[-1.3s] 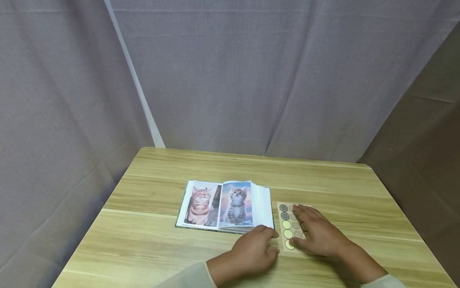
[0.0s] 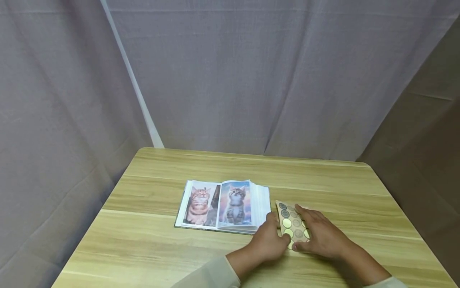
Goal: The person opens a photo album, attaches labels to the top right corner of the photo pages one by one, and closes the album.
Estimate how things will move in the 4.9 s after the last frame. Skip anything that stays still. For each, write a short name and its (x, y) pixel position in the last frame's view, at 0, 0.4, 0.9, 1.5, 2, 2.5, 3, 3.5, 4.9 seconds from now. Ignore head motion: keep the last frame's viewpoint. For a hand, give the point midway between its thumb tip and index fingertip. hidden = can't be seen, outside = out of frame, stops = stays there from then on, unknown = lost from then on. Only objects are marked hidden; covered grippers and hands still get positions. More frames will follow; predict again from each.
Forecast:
sheet of round gold stickers: (296, 226) (296, 227) (299, 227) (301, 232) stops
round gold sticker: (285, 214) (287, 214) (289, 214) (292, 217) stops
left hand: (291, 224) (291, 216) (293, 217) (295, 218) (295, 219) (294, 218) (294, 217) (292, 220) (289, 240)

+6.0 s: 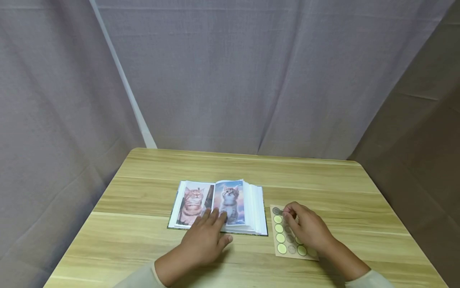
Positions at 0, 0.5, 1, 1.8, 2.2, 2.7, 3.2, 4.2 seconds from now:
round gold sticker: (281, 213) (274, 208) (263, 203) (248, 199) (242, 196) (235, 195) (230, 192) (222, 191)
right hand: (291, 213) (284, 208) (275, 204) (260, 199) (253, 196) (246, 194) (241, 192) (233, 190)

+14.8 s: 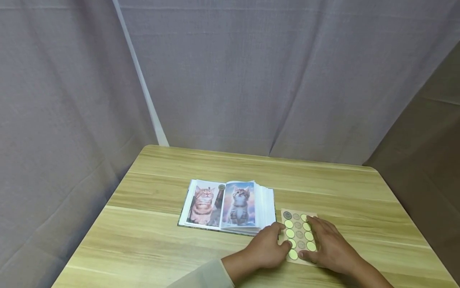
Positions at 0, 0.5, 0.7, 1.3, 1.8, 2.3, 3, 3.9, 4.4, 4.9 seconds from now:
left hand: (296, 233) (293, 226) (291, 221) (292, 218) (296, 222) stops
right hand: (309, 232) (307, 234) (306, 233) (304, 232) (304, 220) stops

